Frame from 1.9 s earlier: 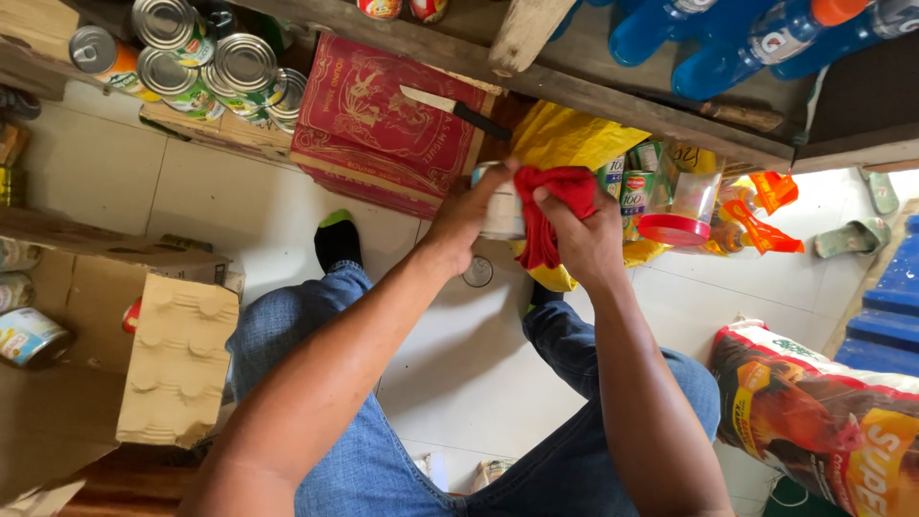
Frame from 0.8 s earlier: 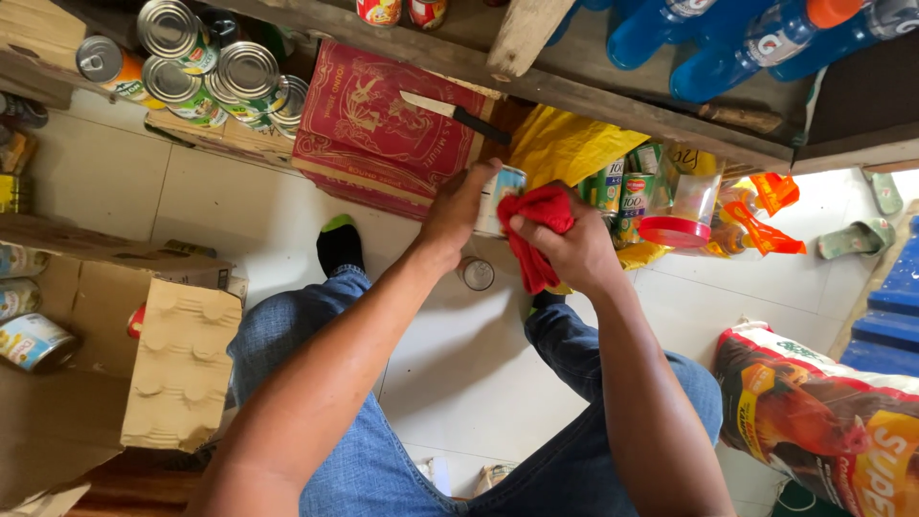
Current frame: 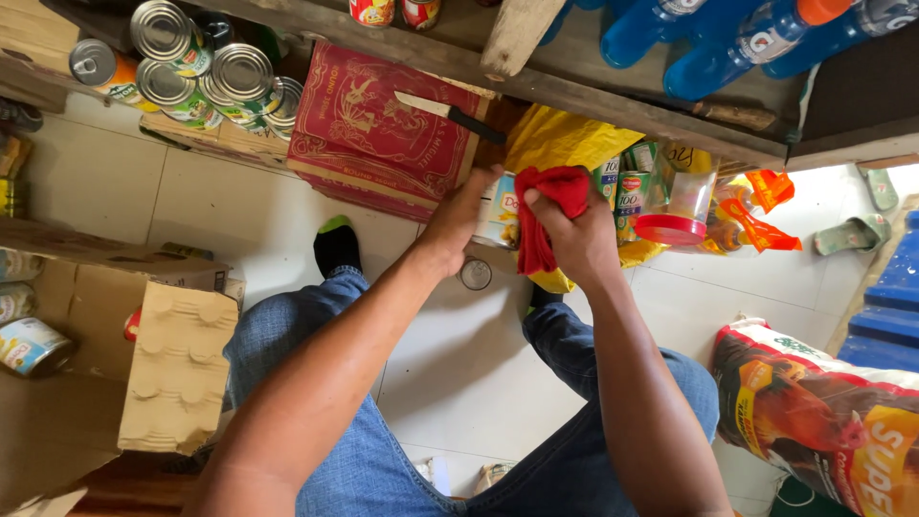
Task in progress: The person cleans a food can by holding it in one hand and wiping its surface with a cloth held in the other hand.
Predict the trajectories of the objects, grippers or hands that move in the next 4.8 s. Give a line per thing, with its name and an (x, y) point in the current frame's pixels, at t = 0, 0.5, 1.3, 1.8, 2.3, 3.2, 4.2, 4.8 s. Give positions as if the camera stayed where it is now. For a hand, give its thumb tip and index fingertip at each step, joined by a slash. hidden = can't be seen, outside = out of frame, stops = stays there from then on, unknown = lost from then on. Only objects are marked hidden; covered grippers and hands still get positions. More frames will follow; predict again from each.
red cloth: (547, 205) (535, 219) (547, 201) (530, 200) (514, 210) (538, 198) (522, 211) (518, 215)
left hand: (494, 169)/(514, 187) (486, 164)/(505, 178) (500, 167)/(516, 183) (490, 169)/(505, 181) (469, 159)/(503, 169) (487, 159)/(513, 173) (479, 164)/(504, 177) (475, 160)/(504, 174)
right hand: (529, 197)/(541, 186) (513, 217)/(521, 204) (529, 193)/(535, 183) (512, 199)/(525, 166) (496, 223)/(502, 180) (520, 196)/(528, 169) (511, 212)/(516, 178) (509, 224)/(505, 198)

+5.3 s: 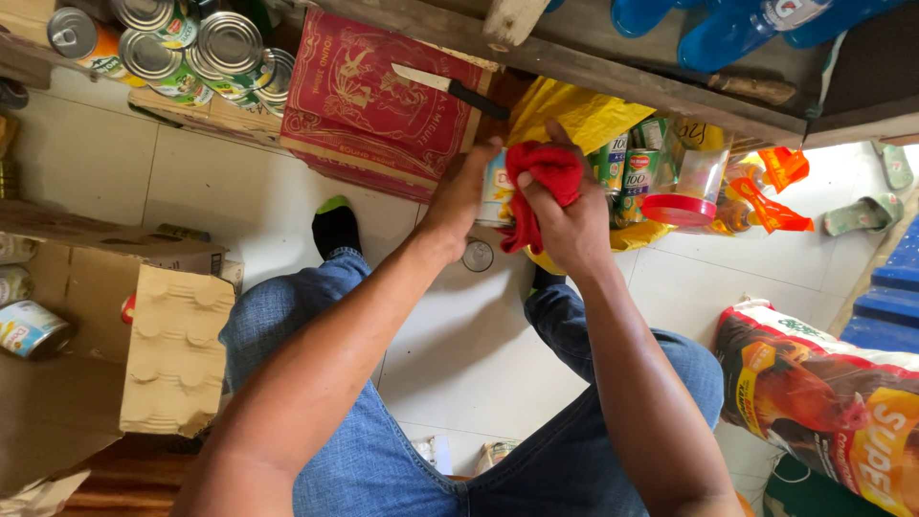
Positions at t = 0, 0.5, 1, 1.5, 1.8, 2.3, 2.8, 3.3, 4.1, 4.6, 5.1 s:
red cloth: (540, 182) (547, 183) (531, 191) (529, 190) (545, 183) (535, 186) (520, 193) (523, 191) (523, 192) (533, 188) (540, 184)
left hand: (494, 144)/(519, 160) (498, 144)/(524, 165) (476, 135)/(503, 146) (484, 140)/(507, 157) (495, 144)/(515, 165) (495, 148)/(511, 163) (482, 141)/(487, 153) (480, 140)/(502, 151) (485, 140)/(484, 147) (493, 141)/(499, 147) (500, 146)/(502, 152)
right hand: (527, 179)/(530, 155) (531, 178)/(534, 159) (517, 194)/(518, 177) (515, 186)/(521, 165) (530, 175)/(538, 152) (514, 188)/(528, 155) (498, 206)/(508, 172) (505, 197)/(511, 173) (502, 205)/(509, 179) (514, 190)/(521, 170) (521, 182)/(529, 160)

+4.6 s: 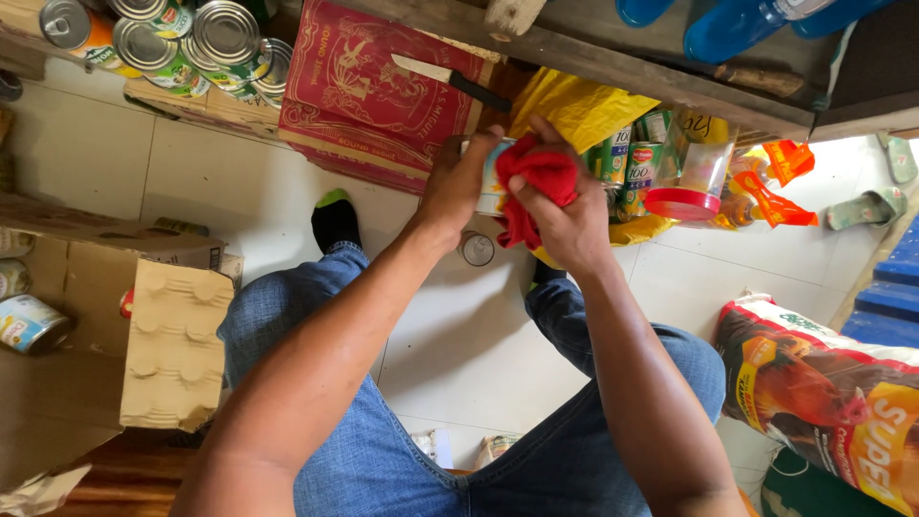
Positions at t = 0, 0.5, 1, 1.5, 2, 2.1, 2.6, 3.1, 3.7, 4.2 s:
red cloth: (534, 180) (542, 175) (538, 179) (527, 184) (515, 185) (516, 185) (525, 180) (528, 179) (533, 176) (539, 173)
left hand: (494, 131)/(500, 137) (500, 136)/(503, 143) (500, 134)/(503, 146) (491, 133)/(492, 141) (484, 131)/(481, 142) (485, 132)/(483, 141) (486, 127)/(490, 140) (486, 124)/(505, 144) stops
right hand: (514, 181)/(521, 161) (522, 173)/(530, 151) (517, 177)/(529, 147) (508, 190)/(518, 151) (497, 202)/(507, 166) (494, 199)/(503, 166) (503, 189)/(514, 159) (506, 186)/(518, 158) (511, 181)/(523, 153) (515, 174)/(530, 150)

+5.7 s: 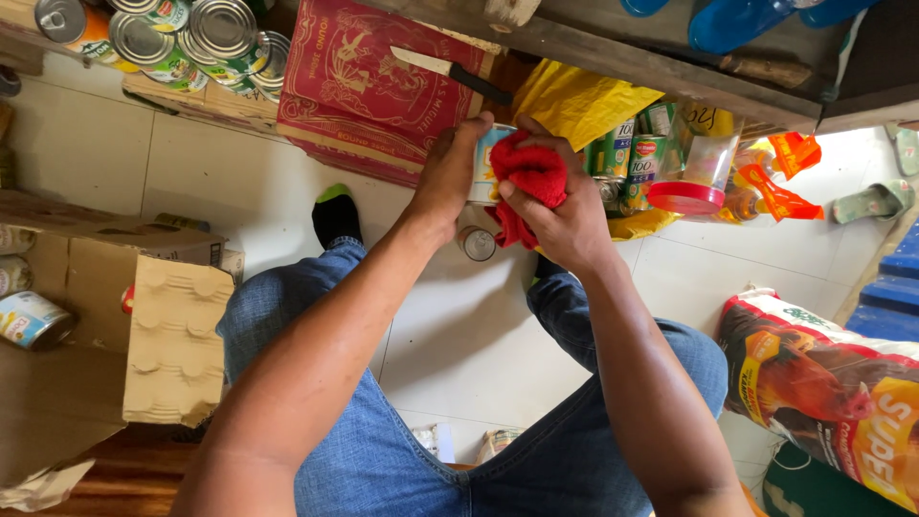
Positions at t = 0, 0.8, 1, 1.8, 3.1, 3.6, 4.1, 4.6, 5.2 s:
light blue and white labeled food can: (487, 165) (493, 169) (493, 169) (490, 168) (490, 170) (492, 171) (501, 178) (492, 165) (487, 164)
red cloth: (527, 175) (536, 172) (537, 170) (534, 171) (534, 170) (542, 168) (556, 166) (537, 175) (528, 180)
left hand: (481, 118)/(499, 127) (491, 125)/(512, 142) (491, 124)/(509, 138) (488, 124)/(497, 132) (486, 125)/(496, 126) (489, 129)/(499, 129) (494, 132)/(507, 132) (479, 123)/(503, 134) (474, 118)/(498, 129)
right hand: (503, 188)/(519, 150) (513, 172)/(528, 146) (514, 170)/(527, 144) (512, 174)/(528, 147) (509, 175)/(528, 136) (517, 167)/(531, 143) (538, 156)/(539, 144) (512, 178)/(528, 148) (504, 188)/(522, 148)

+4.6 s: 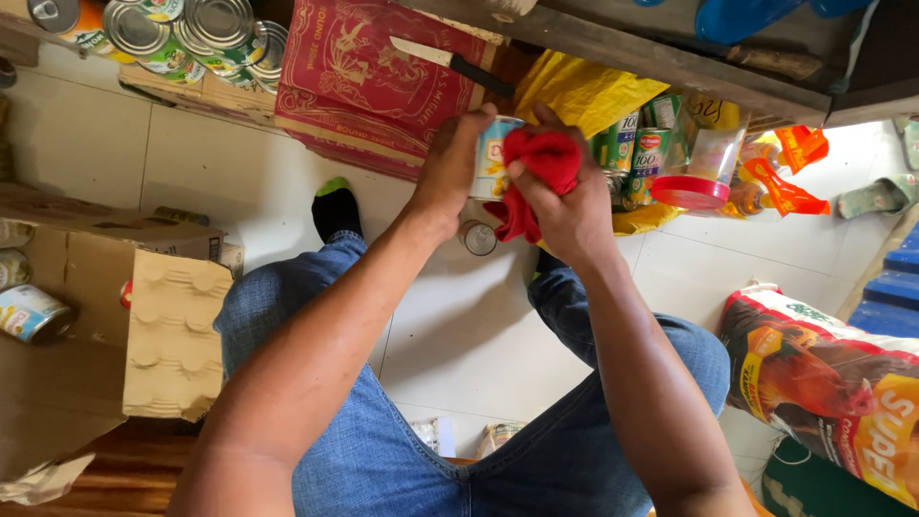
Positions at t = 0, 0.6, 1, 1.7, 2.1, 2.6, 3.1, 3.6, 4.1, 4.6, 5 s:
light blue and white labeled food can: (492, 157) (488, 156) (486, 147) (479, 151) (477, 153) (477, 138) (494, 151) (504, 165) (491, 151) (499, 152) (482, 146)
red cloth: (538, 167) (529, 171) (523, 175) (520, 174) (521, 178) (527, 171) (551, 154) (566, 149) (551, 154) (556, 155) (537, 164)
left hand: (480, 113)/(504, 124) (475, 107)/(499, 120) (491, 107)/(504, 122) (464, 101)/(478, 114) (466, 115)/(483, 114) (484, 107)/(495, 114) (484, 101)/(508, 119) (496, 109)/(518, 145) (471, 102)/(506, 116) (490, 103)/(509, 117) (461, 100)/(486, 101)
right hand: (513, 169)/(529, 138) (505, 179)/(523, 138) (505, 182)/(520, 141) (493, 180)/(513, 145) (503, 175)/(521, 144) (506, 173)/(521, 139) (528, 151)/(531, 139) (539, 146)/(546, 128) (525, 151)/(531, 134) (529, 148)/(536, 134) (511, 162)/(526, 141)

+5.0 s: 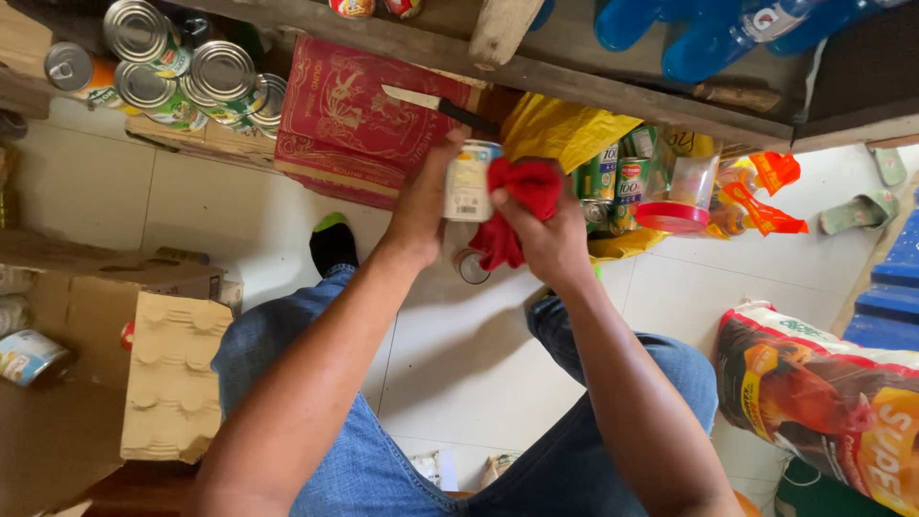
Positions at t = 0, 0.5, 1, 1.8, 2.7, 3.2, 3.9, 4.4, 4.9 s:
light blue and white labeled food can: (471, 181) (482, 190) (484, 194) (492, 186) (490, 210) (485, 214) (496, 194) stops
red cloth: (523, 197) (538, 185) (523, 204) (540, 192) (527, 190) (523, 194) (538, 199) (542, 199) (541, 189)
left hand: (450, 139)/(473, 139) (507, 178)/(504, 172) (485, 225)/(490, 144) (503, 228)/(503, 148) (493, 236)/(499, 174) (488, 245)/(500, 188) (501, 230)/(503, 161) (505, 229)/(507, 158) (500, 225)/(509, 156)
right hand: (498, 196)/(512, 175) (518, 178)/(523, 166) (511, 210)/(517, 187) (528, 205)/(540, 175) (511, 198)/(531, 170) (508, 203)/(523, 180) (526, 211)/(539, 181) (531, 209)/(545, 181) (531, 200)/(543, 168)

